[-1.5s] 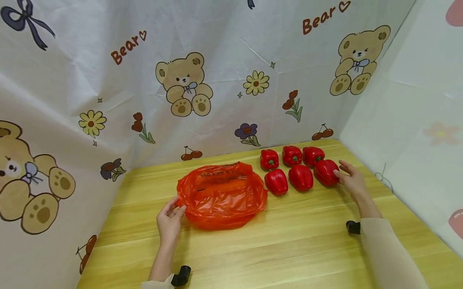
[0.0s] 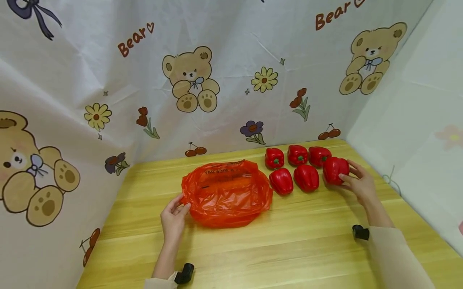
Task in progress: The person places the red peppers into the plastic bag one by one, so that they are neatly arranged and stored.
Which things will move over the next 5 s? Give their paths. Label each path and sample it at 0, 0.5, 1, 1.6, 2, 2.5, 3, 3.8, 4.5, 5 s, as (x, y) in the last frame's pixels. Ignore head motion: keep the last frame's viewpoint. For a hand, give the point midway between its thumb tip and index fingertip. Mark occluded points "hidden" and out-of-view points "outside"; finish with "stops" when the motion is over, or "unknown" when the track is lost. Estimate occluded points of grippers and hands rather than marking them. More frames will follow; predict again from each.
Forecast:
red bell pepper: (336, 171) (327, 162) (294, 159) (237, 175) (221, 182) (214, 186) (212, 187) stops
right hand: (346, 167) (338, 158) (305, 155) (246, 170) (229, 178) (221, 180) (220, 181) (220, 181) (235, 181) (281, 170)

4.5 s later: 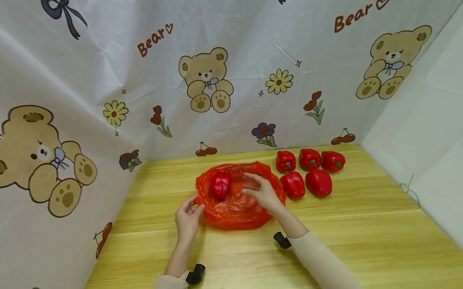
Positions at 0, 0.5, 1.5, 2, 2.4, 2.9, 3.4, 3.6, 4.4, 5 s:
red bell pepper: (318, 182) (318, 182) (318, 182) (317, 182) (317, 183) (319, 181) (321, 171) (317, 168) (251, 178) (242, 183)
right hand: (246, 183) (294, 174) (335, 173) (330, 177) (330, 177) (331, 177) (334, 168) (330, 165) (262, 174) (252, 178)

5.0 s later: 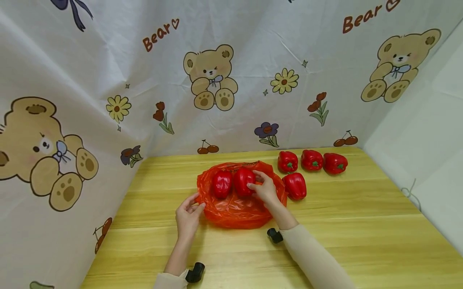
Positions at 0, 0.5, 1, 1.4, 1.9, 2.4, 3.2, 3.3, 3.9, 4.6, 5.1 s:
red bell pepper: (295, 186) (295, 186) (295, 186) (295, 186) (295, 186) (295, 186) (294, 186) (294, 185) (295, 185) (283, 165) (262, 174)
right hand: (253, 178) (248, 177) (248, 178) (250, 179) (269, 177) (306, 169) (304, 180) (304, 181) (304, 181) (294, 162) (270, 169)

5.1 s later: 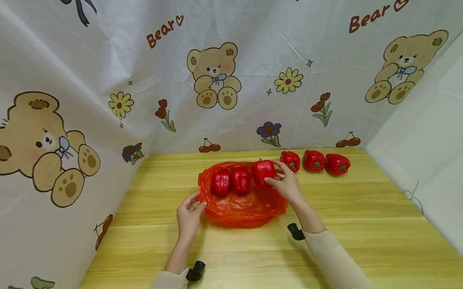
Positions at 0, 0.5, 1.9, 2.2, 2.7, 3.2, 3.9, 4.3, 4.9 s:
right hand: (273, 169) (269, 175) (270, 177) (294, 169) (352, 156) (358, 156) (348, 159) (346, 159) (351, 154)

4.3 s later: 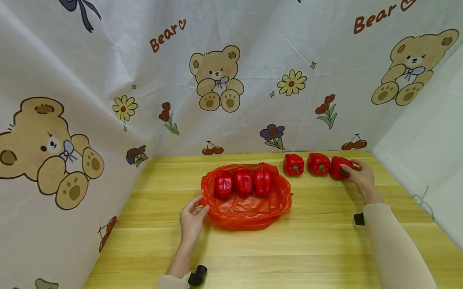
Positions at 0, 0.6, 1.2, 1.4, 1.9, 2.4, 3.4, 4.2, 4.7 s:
red bell pepper: (341, 168) (344, 160) (279, 173) (259, 183) (237, 200) (230, 203) (224, 204) stops
right hand: (352, 163) (356, 158) (289, 171) (268, 181) (243, 198) (236, 204) (237, 203) (324, 148) (335, 151)

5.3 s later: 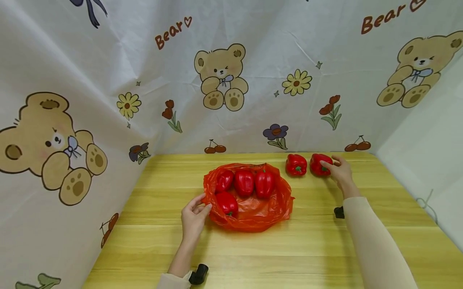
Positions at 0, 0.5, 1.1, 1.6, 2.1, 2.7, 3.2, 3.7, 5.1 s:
red bell pepper: (320, 165) (313, 162) (318, 165) (318, 166) (320, 158) (292, 161) (262, 192) (253, 204) (247, 207)
right hand: (332, 158) (333, 161) (327, 157) (327, 158) (330, 153) (301, 160) (269, 190) (257, 200) (269, 185)

